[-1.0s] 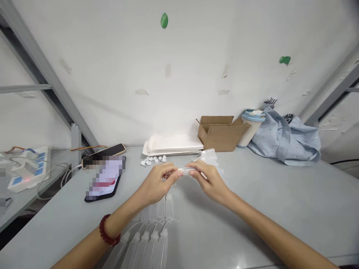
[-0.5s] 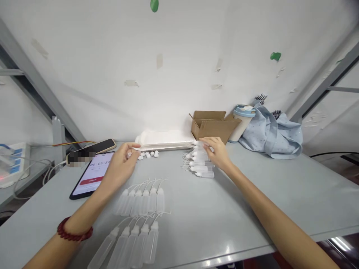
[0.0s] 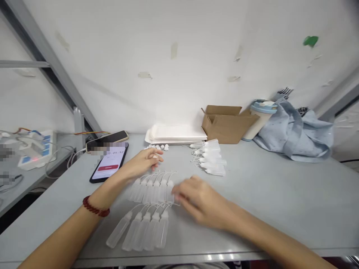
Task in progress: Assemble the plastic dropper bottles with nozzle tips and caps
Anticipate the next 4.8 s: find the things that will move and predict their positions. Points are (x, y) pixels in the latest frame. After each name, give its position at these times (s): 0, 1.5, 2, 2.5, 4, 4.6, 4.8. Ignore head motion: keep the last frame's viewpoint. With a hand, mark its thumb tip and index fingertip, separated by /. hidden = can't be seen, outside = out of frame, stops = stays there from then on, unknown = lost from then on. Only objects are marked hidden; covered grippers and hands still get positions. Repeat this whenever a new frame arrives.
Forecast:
translucent plastic dropper bottle: (169, 192) (183, 179) (184, 185) (184, 183) (187, 179) (191, 183) (192, 184)
small white nozzle cap: hidden (171, 172) (173, 180) (175, 180) (179, 177) (181, 179) (182, 180)
left hand: (162, 159)/(164, 154) (176, 174)/(173, 168) (176, 184)/(183, 163) (177, 183)/(181, 148) (180, 174)/(182, 169) (181, 181)/(190, 181) (182, 182)/(185, 175)
right hand: (181, 194)/(175, 195) (182, 182)/(186, 185) (183, 188)/(186, 189) (182, 183)/(180, 181) (186, 179)/(183, 175) (185, 174)/(190, 183) (185, 175)/(192, 184)

